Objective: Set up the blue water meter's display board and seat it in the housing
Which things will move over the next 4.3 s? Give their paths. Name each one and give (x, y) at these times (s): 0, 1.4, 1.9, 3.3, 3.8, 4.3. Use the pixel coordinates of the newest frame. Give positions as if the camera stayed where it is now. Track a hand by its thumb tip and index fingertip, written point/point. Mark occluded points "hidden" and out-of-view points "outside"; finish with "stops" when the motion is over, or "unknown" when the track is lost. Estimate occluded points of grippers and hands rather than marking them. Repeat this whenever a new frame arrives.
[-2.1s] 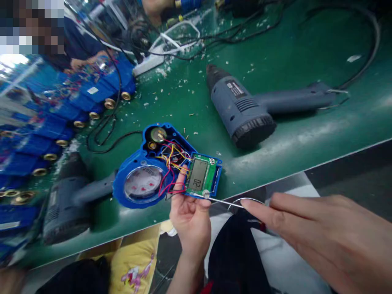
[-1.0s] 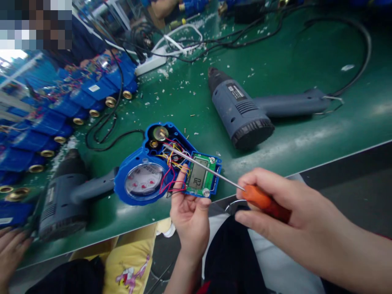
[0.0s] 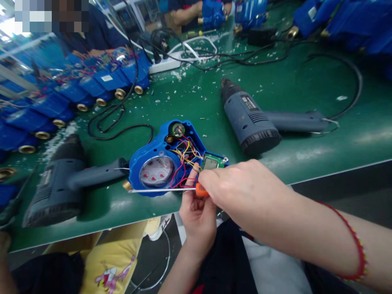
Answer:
orange-handled screwdriver: hidden (242, 162) (280, 187) hidden hidden (249, 227)
green LCD display board in blue tray: (212, 166) (208, 175) (211, 178) (201, 192) stops
left hand: (219, 188)/(199, 168) (214, 194)/(193, 169) (211, 198)/(191, 169) (199, 215)/(184, 179) (203, 212)/(184, 178) (205, 209)/(185, 179)

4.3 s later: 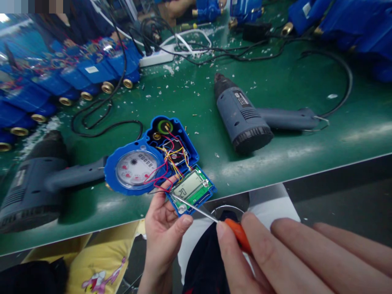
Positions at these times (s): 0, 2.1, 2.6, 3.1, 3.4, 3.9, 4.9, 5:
orange-handled screwdriver: (235, 231) hidden hidden (290, 221) (258, 179) (230, 172) (228, 174) (228, 174)
green LCD display board in blue tray: (191, 191) (193, 189) (191, 189) (198, 183) (203, 169) (199, 166) stops
left hand: (193, 211)/(173, 179) (206, 212)/(175, 180) (200, 215)/(171, 180) (206, 205)/(176, 177) (205, 188)/(183, 174) (210, 180)/(182, 179) (209, 185)/(185, 179) (207, 186)/(185, 179)

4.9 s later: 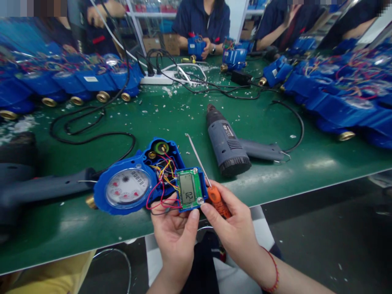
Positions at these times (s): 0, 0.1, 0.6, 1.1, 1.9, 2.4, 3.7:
orange-handled screwdriver: (214, 195) (214, 195) (208, 193) (197, 154) (168, 135) stops
green LCD display board in blue tray: (190, 189) (190, 189) (189, 188) (196, 190) (179, 169) (120, 149) (98, 195)
blue water meter housing: (138, 180) (138, 180) (138, 180) (145, 180) (130, 181) (98, 229) (95, 219)
left hand: (197, 207)/(176, 199) (195, 207)/(175, 199) (183, 221)/(170, 202) (134, 171)/(122, 147) (119, 164)/(121, 160) unknown
right hand: (202, 204)/(202, 181) (202, 204)/(202, 182) (204, 204)/(199, 183) (214, 177)/(196, 152) (167, 184)/(188, 151) (138, 176)/(116, 121) (147, 190)/(126, 186)

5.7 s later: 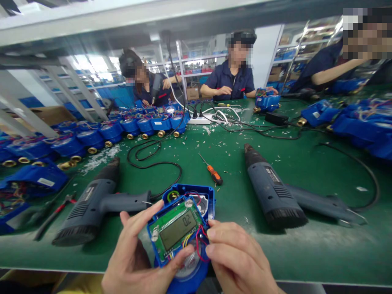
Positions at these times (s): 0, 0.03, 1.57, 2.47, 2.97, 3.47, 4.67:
green LCD display board in blue tray: (176, 230) (176, 231) (178, 229) (171, 225) (175, 223) (175, 200) (196, 195)
right hand: (217, 251)/(207, 255) (216, 250)/(206, 254) (210, 231)/(201, 229) (205, 237)/(201, 240) (208, 240)/(204, 245) (213, 224)/(209, 180) (200, 255)/(191, 223)

